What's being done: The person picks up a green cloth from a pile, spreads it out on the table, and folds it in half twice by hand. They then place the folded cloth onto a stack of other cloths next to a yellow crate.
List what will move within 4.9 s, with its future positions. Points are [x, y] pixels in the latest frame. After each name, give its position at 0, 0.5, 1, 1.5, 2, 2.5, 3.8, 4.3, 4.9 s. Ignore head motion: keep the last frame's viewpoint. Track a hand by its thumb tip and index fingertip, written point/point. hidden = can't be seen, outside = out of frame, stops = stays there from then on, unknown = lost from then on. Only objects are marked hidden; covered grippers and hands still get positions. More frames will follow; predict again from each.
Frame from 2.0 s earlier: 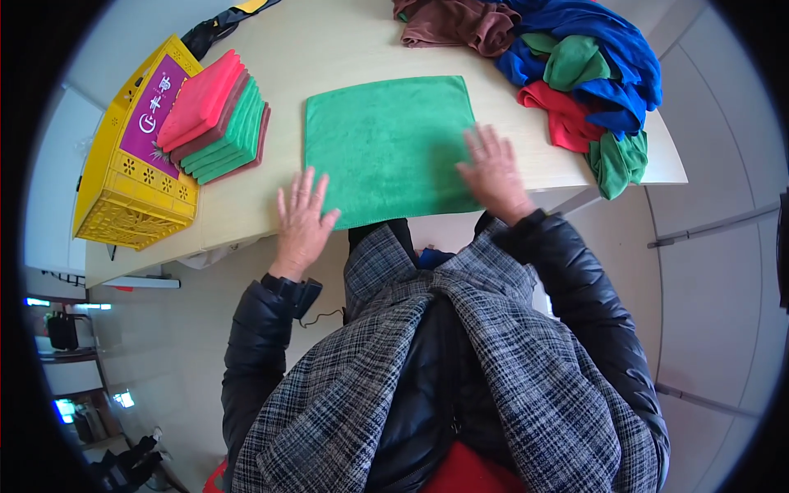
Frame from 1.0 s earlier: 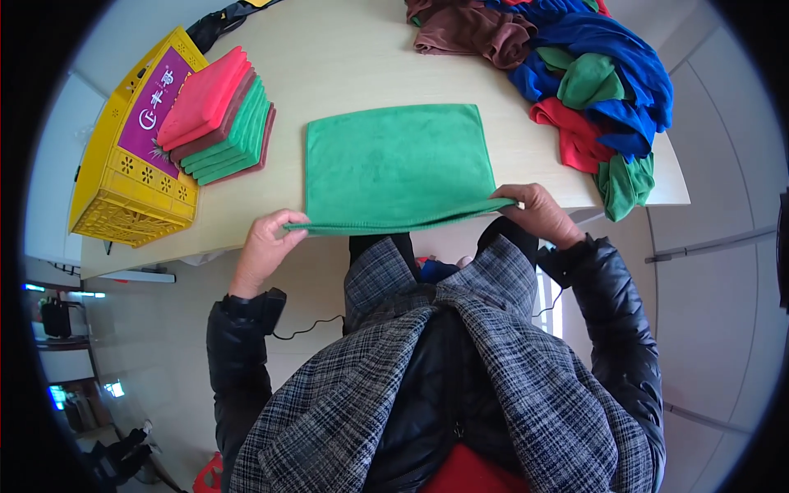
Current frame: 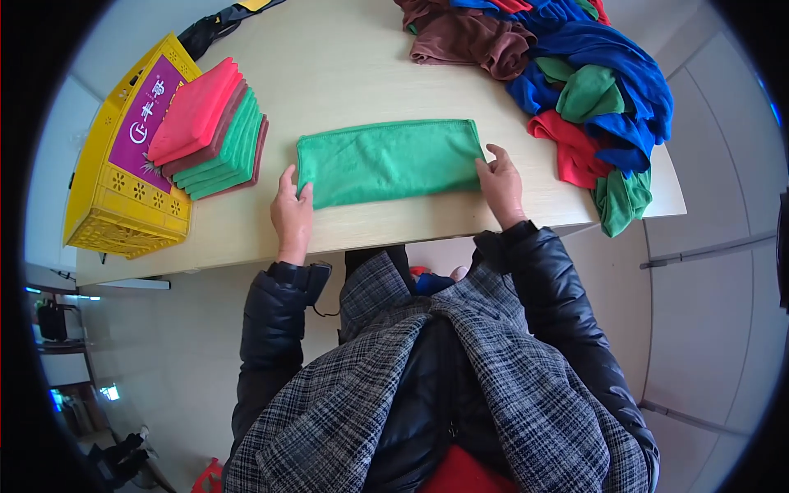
left hand: [311, 186]/[295, 170] [308, 192]/[294, 173] [307, 199]/[296, 178] [355, 203]/[352, 180] [355, 228]/[351, 210] [376, 209]/[372, 188] [338, 185]/[322, 161] [349, 180]/[332, 156] [410, 192]/[400, 166]
right hand: [476, 162]/[487, 150] [486, 174]/[491, 162] [484, 187]/[487, 173] [439, 196]/[441, 165] [438, 235]/[436, 200] [412, 204]/[417, 175] [437, 166]/[450, 136] [449, 162]/[458, 134] [418, 185]/[417, 157]

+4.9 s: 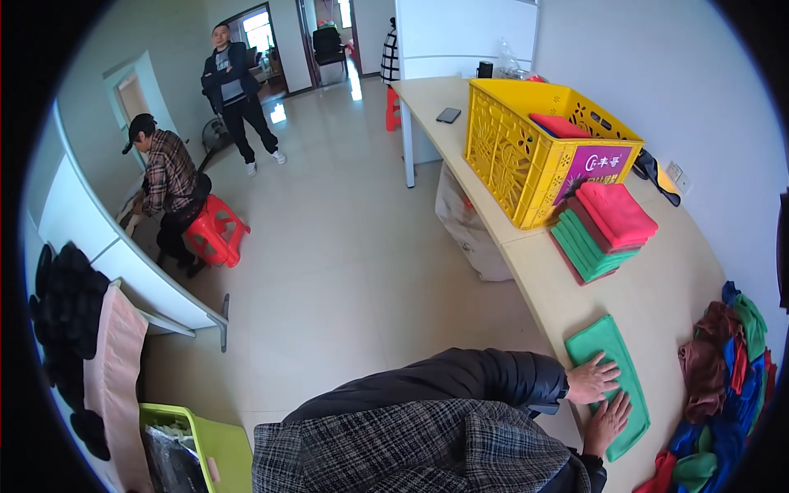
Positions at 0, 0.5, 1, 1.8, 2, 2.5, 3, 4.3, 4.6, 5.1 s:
left hand: [601, 402]/[616, 386] [597, 381]/[611, 363] [579, 340]/[590, 325] [598, 356]/[612, 340] [596, 354]/[610, 336] [606, 383]/[620, 366] [604, 357]/[614, 338] [596, 337]/[597, 338] [590, 337]/[591, 338] [611, 332]/[613, 331]
right hand: [605, 405]/[623, 394] [615, 446]/[631, 439] [617, 449]/[633, 442] [608, 412]/[630, 403] [618, 425]/[638, 418] [608, 390]/[626, 380] [622, 412]/[640, 404] [623, 419]/[643, 414] [611, 404]/[633, 398] [595, 378]/[616, 370]

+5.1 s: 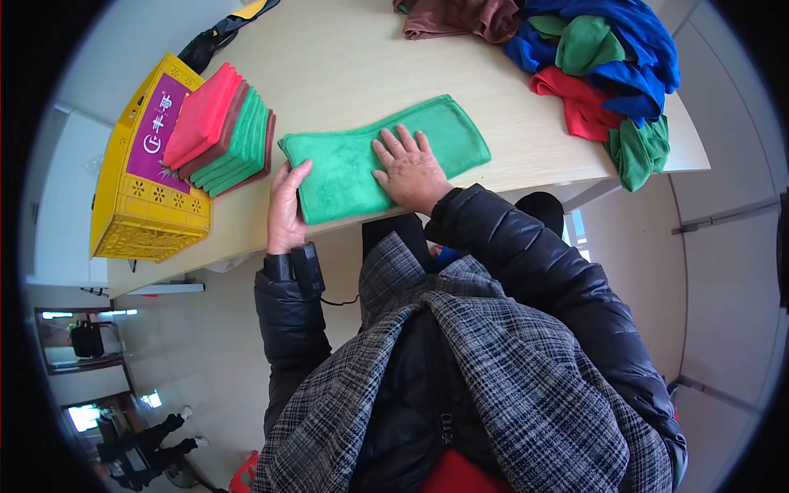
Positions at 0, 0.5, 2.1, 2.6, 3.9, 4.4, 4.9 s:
green cloth: [372, 158] [426, 138] [443, 123] [443, 123] [426, 130] stops
left hand: [307, 160]/[314, 150] [374, 98]/[373, 102] [421, 167]/[410, 134] [411, 130]/[397, 105] [391, 166]/[393, 145] [394, 179]/[401, 161] [394, 190]/[397, 168]
right hand: [377, 172]/[379, 139] [402, 222]/[399, 189] [406, 166]/[409, 140] [415, 143]/[420, 113] [456, 155]/[437, 128] [466, 157]/[449, 130] [490, 159]/[473, 132]

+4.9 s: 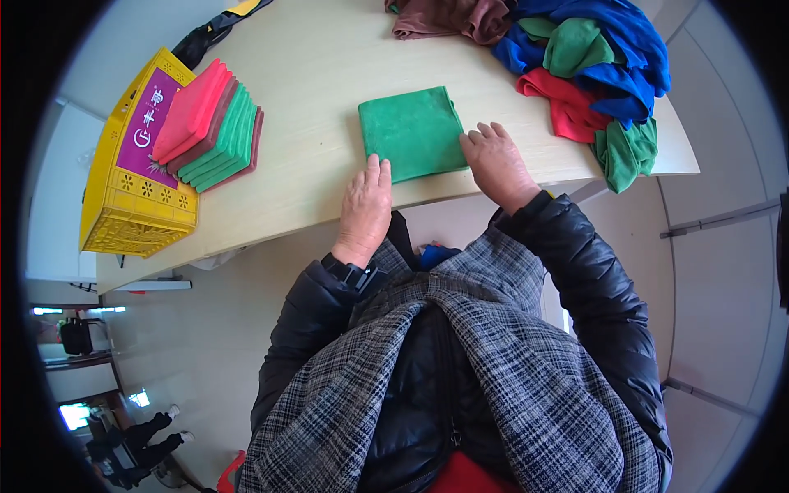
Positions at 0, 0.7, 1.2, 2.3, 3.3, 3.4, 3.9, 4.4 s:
left hand: [378, 185]/[382, 164] [415, 134]/[397, 110] [431, 140]/[407, 113] [426, 150]/[401, 121] [417, 155]/[393, 127] [414, 155]/[392, 127] [412, 159]/[395, 133] [402, 142]/[386, 119]
right hand: [475, 157]/[460, 130] [424, 131]/[426, 102] unknown

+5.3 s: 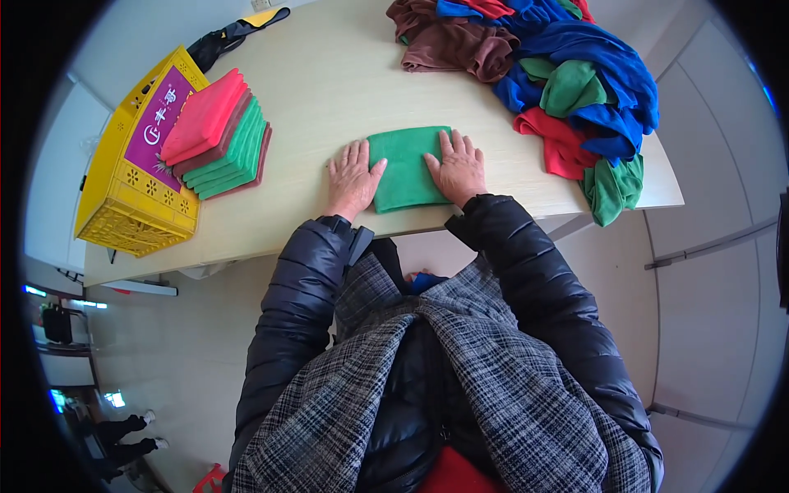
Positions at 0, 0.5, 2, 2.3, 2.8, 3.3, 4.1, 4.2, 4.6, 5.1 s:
left hand: [383, 161]/[363, 140] [392, 176]/[382, 152] unknown
right hand: [426, 156]/[444, 131] [396, 175]/[405, 144] [426, 176]/[438, 147] [433, 177]/[445, 149] [418, 182]/[423, 155] [426, 166]/[430, 152] [404, 175]/[404, 144] [406, 176]/[407, 146] [404, 174]/[410, 143] [420, 166]/[427, 139]

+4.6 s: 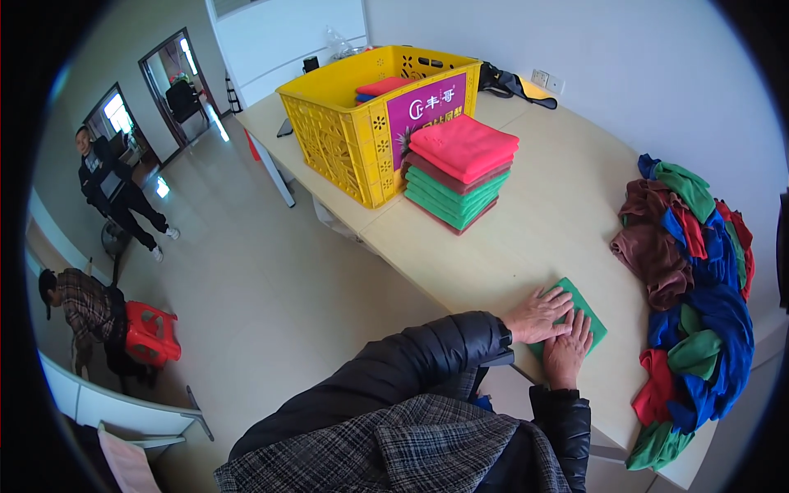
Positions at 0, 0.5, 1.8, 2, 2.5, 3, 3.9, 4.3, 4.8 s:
green cloth: [570, 317] [570, 317] [570, 317] [570, 317] [570, 317] [558, 336] stops
right hand: [552, 329]/[574, 310] [566, 333]/[585, 317] [564, 333]/[587, 318] [562, 333]/[587, 320] [566, 338]/[592, 328] [564, 326]/[585, 311] [560, 341]/[588, 330] [549, 366]/[577, 359] [549, 328]/[567, 311]

